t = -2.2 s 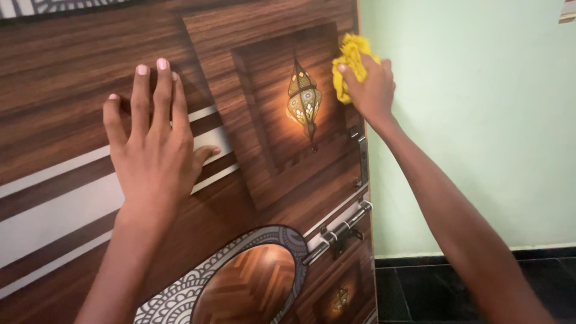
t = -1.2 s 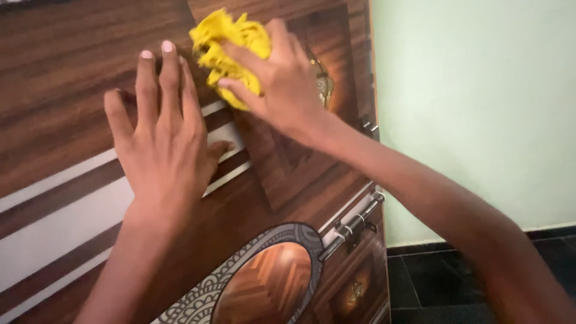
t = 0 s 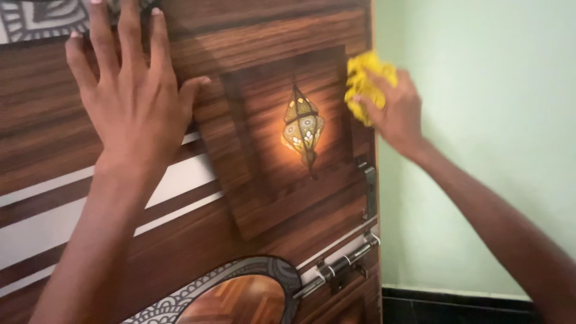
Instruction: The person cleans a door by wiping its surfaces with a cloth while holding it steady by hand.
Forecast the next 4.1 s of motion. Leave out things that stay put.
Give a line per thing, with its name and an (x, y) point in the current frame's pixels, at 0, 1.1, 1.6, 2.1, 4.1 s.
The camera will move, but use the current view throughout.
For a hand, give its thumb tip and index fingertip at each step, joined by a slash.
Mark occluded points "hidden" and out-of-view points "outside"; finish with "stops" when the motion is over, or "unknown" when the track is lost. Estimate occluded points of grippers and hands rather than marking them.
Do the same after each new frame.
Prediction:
yellow cloth: (367, 85) (180, 37) (258, 24) (363, 27) (114, 71)
left hand: (202, 85)/(149, 22) (171, 78)/(121, 2) (180, 107)/(125, 5) (187, 102)/(125, 13) (77, 113)/(8, 51)
right hand: (355, 97)/(368, 69) (191, 67)/(178, 35) (286, 41)/(276, 19) (361, 25)/(376, 23) (131, 69)/(94, 48)

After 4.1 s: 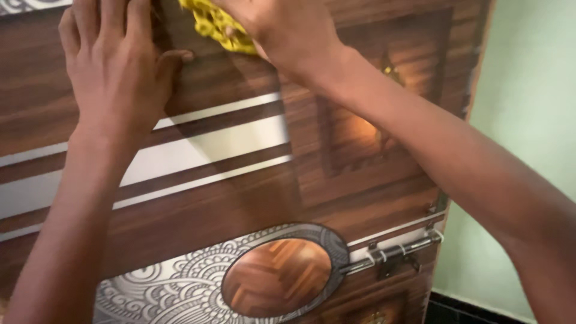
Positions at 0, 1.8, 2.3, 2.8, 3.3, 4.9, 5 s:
yellow cloth: (220, 25) (312, 29) (309, 26) (307, 23) (287, 71) hidden (283, 88)
left hand: (183, 65)/(141, 4) (173, 87)/(128, 20) (172, 87)/(126, 18) (170, 85)/(127, 17) (169, 86)/(126, 19) (171, 87)/(122, 16) (170, 85)/(113, 11)
right hand: (234, 25)/(208, 1) (334, 25)/outside unknown

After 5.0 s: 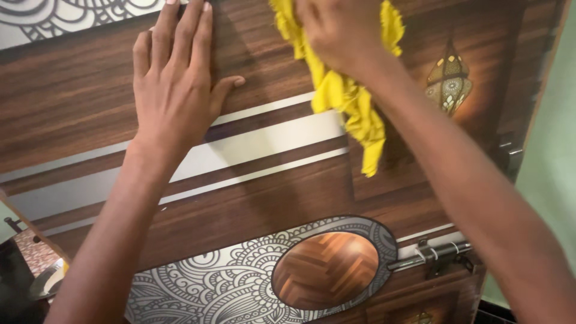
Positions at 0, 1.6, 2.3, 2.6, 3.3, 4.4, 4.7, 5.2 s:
yellow cloth: (342, 81) (316, 74) (308, 81) (229, 87) (207, 97) (251, 79) (157, 104) (66, 141)
left hand: (239, 80)/(200, 13) (151, 138)/(80, 49) (151, 141)/(81, 52) (153, 138)/(75, 50) (155, 143)/(58, 53) (141, 151)/(54, 56) (91, 152)/(5, 67) outside
right hand: (305, 2)/(310, 13) outside (266, 25)/outside (168, 33)/outside (185, 110)/(144, 86) outside (65, 17)/(75, 10) (12, 114)/outside

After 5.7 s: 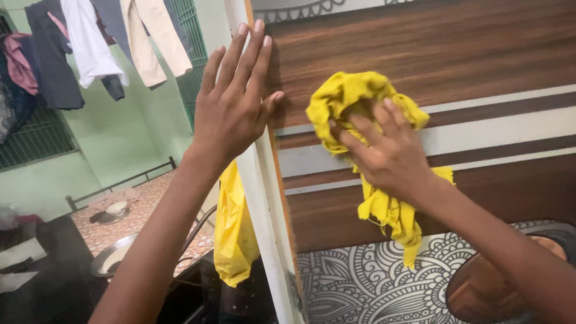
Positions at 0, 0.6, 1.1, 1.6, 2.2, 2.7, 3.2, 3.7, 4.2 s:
yellow cloth: (369, 148) (465, 107) (485, 106) (403, 69) (325, 100) (319, 153) (343, 218) (345, 109) hidden
left hand: (279, 92)/(265, 39) (280, 93)/(266, 41) (278, 93)/(266, 44) (280, 94)/(264, 47) (268, 114)/(267, 104) (225, 103)/(223, 94) (261, 82)/(256, 70) (257, 83)/(257, 79) (258, 86)/(258, 83)
right hand: (347, 148)/(333, 124) (477, 37)/(483, 11) (508, 42)/(525, 11) outside (273, 62)/(257, 21) (287, 158)/(263, 129) (312, 220)/(284, 210) (312, 101)/(296, 79) unknown

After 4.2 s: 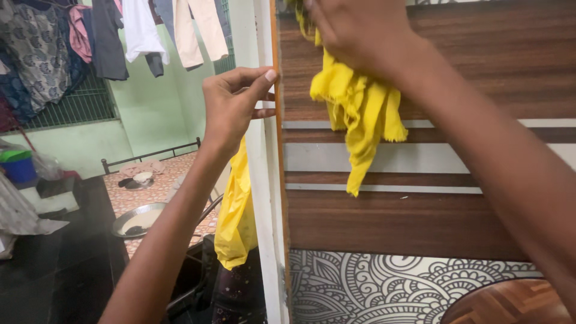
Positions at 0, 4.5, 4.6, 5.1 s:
yellow cloth: hidden (371, 92) (370, 98) (455, 100)
left hand: (272, 74)/(274, 71) (344, 99)/(289, 27) (351, 103)/(298, 29) (376, 108)/(318, 29)

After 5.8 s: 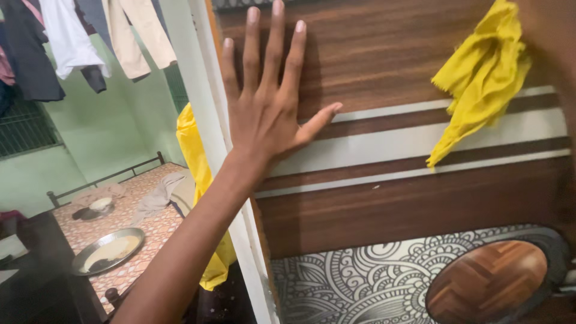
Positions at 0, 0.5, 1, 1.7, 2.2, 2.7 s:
yellow cloth: (481, 76) (480, 77) (438, 50) (419, 63) (510, 72) (572, 79)
left hand: (341, 104)/(297, 25) (337, 103)/(298, 26) (337, 101)/(303, 23) (337, 99)/(302, 24) (332, 101)/(298, 24) (471, 75)/outside
right hand: (493, 11)/(493, 3) (508, 16)/(506, 14) outside (373, 33)/outside unknown

